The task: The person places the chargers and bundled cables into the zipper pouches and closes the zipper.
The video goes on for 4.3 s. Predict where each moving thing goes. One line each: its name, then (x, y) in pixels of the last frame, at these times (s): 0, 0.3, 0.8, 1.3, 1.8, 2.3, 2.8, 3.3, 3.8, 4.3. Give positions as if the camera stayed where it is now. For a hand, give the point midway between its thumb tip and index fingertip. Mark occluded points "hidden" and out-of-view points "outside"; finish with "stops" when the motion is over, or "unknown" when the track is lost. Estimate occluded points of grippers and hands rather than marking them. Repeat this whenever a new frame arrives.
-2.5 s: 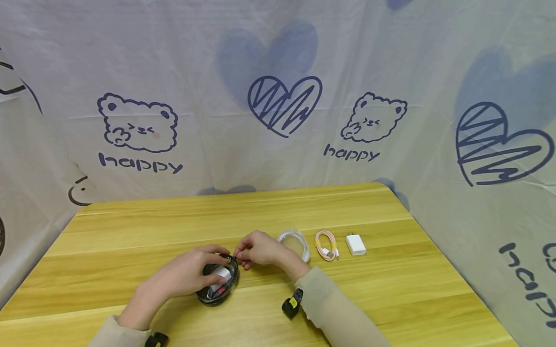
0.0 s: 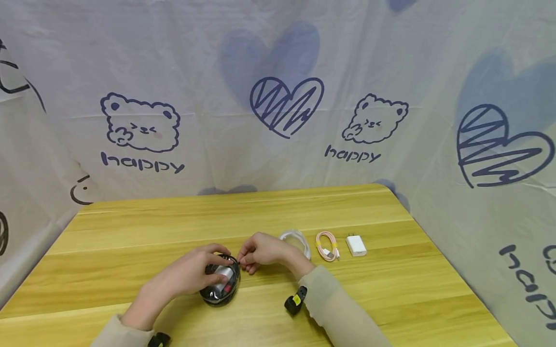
left hand: (232, 267) (232, 267) (232, 269) (232, 272) (232, 272) (230, 270) (231, 270) (230, 271) (230, 266) (222, 258)

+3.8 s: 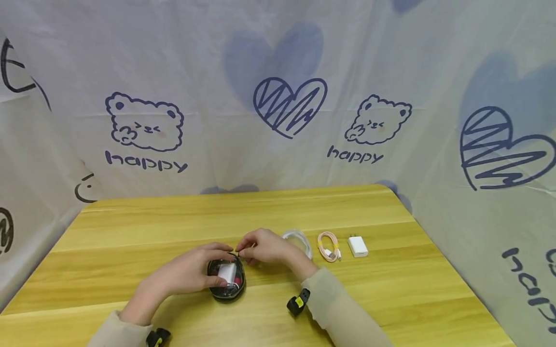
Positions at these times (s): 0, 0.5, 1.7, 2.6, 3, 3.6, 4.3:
black zipper pouch with clear lid: (226, 277) (225, 276) (220, 250) (216, 219) stops
left hand: (232, 265) (225, 258) (217, 245) (213, 215) (213, 213) (226, 211) (268, 221)
right hand: (239, 250) (235, 258) (225, 246) (223, 215) (223, 215) (242, 211) (277, 218)

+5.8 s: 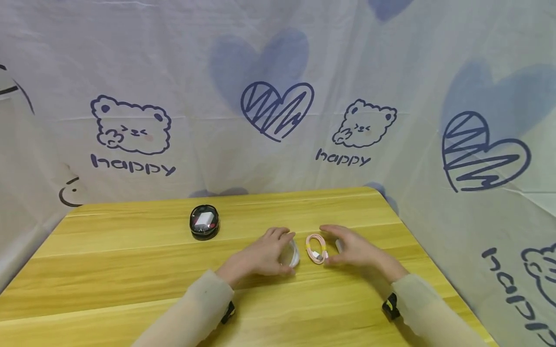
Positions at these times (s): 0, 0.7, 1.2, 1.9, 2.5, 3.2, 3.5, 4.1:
white zipper pouch with clear lid: (285, 253) (285, 252) (282, 253) (278, 251) (278, 249) (273, 252) stops
coiled pink cable: (317, 249) (317, 248) (315, 247) (296, 239) (283, 245) (280, 250) (278, 252) (277, 255)
left hand: (293, 247) (292, 246) (288, 249) (283, 245) (279, 239) (266, 235) stops
right hand: (318, 240) (313, 245) (309, 244) (292, 234) (277, 244) (276, 246) stops

